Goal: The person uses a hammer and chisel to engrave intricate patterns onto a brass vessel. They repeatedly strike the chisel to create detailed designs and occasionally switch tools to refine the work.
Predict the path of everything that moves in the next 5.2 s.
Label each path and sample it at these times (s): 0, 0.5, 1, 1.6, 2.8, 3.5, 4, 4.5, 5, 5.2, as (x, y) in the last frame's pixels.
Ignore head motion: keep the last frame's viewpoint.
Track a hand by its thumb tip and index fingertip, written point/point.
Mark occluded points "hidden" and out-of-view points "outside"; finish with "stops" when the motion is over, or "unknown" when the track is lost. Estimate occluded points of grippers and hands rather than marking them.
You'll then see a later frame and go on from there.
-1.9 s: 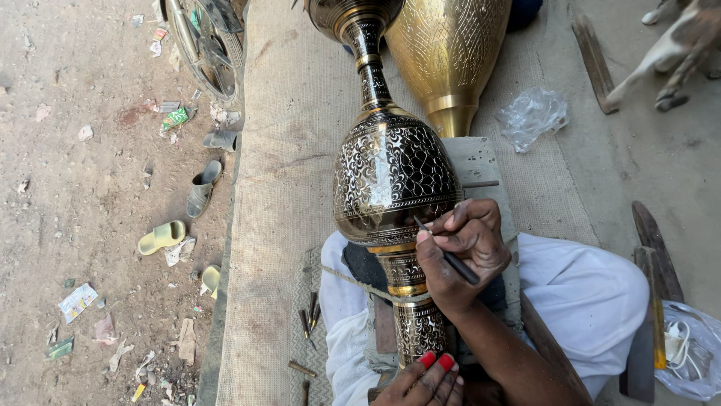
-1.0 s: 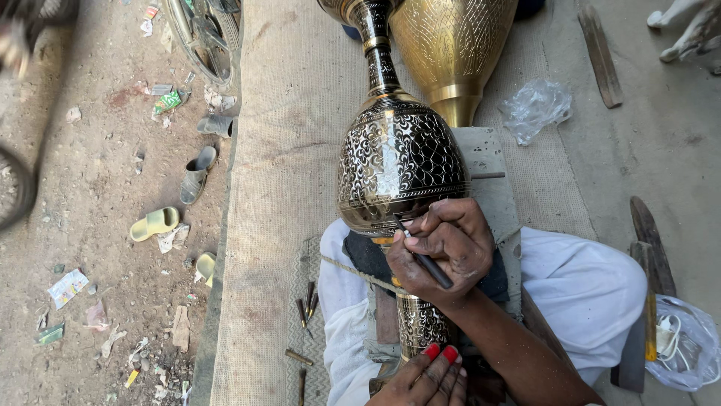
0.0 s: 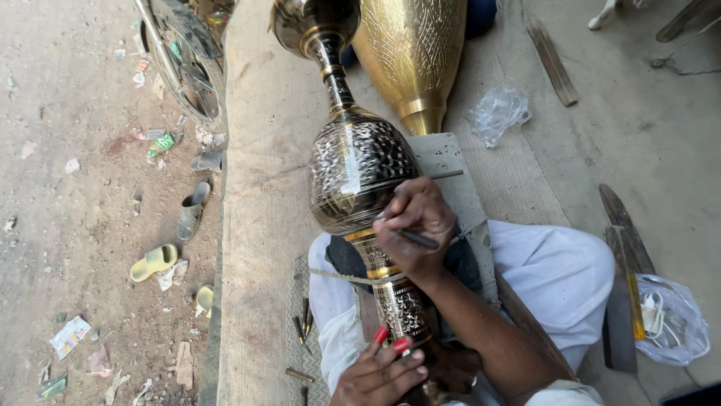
dark slim engraving tool: (408, 235) (442, 227) (439, 231) (437, 236) (409, 253) (393, 256) (388, 254) (551, 245) (556, 277) (518, 282)
left hand: (408, 380)/(419, 371) (431, 375)/(439, 365) (444, 378)/(446, 371) (450, 375)/(446, 371) (450, 380)/(451, 375) (450, 388)/(455, 379) (451, 382)/(459, 372) (308, 286)/(268, 273) (305, 342)/(288, 327) (307, 304)/(287, 283)
right hand: (383, 221)/(404, 228) (417, 214)/(438, 222) (413, 214)/(433, 226) (411, 217)/(431, 230) (383, 231)/(407, 244) (367, 237)/(390, 246) (364, 234)/(386, 241) (530, 230)/(548, 228) (542, 261)/(554, 255) (490, 268)/(505, 253)

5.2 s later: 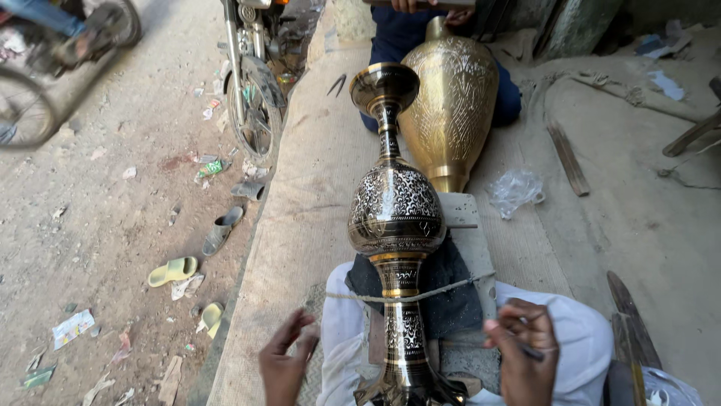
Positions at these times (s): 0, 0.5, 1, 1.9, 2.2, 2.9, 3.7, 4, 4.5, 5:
dark slim engraving tool: (518, 342) (363, 373) (244, 397) (315, 388) (315, 388) (315, 388) hidden hidden hidden hidden
flared-head metal chisel: outside outside outside outside outside (283, 312) (383, 192) (391, 195) (379, 192) (380, 196)
flat wooden mallet stick: (512, 362) (512, 362) (512, 362) (512, 362) (512, 362) (512, 362) (545, 319) (524, 322) (515, 290) (503, 304)
left hand: (315, 327)/(301, 303) (419, 350)/(431, 333) (253, 384)/(253, 379) (296, 384)/outside (282, 399)/outside (286, 314)/(290, 313) (384, 213)/(384, 188) (399, 228)/(389, 193) (386, 228)/(375, 194) (389, 232)/(377, 198)
right hand: (492, 323)/(508, 311) (432, 342)/(445, 298) (544, 318)/(572, 315) (549, 325)/(570, 321) (551, 327)/(572, 321) (536, 327)/(557, 317) (544, 357)/(536, 345) (509, 356)/(504, 345) (493, 333)/(482, 312) (473, 347)/(475, 327)

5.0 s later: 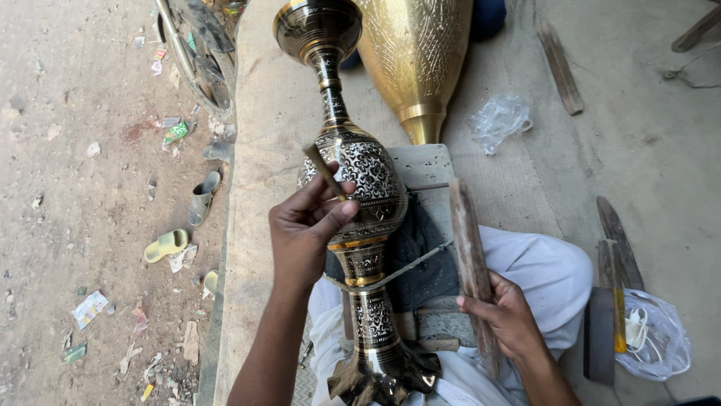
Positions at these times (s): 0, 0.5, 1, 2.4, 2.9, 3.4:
flared-head metal chisel: (328, 175) (378, 176) (378, 180) (395, 175) (380, 175) hidden
flat wooden mallet stick: (474, 276) (525, 223) (499, 144) (457, 207) (471, 133) (428, 144)
left hand: (351, 206)/(334, 167) (367, 201)/(372, 162) (366, 203)/(380, 172) (376, 203)/(394, 171) (364, 201)/(377, 170) (346, 211)/(328, 189)
right hand: (457, 295)/(461, 274) (477, 266)/(510, 228) (502, 192)/(494, 164) (475, 238)/(478, 213) (496, 176)/(492, 155) (515, 181)/(473, 135)

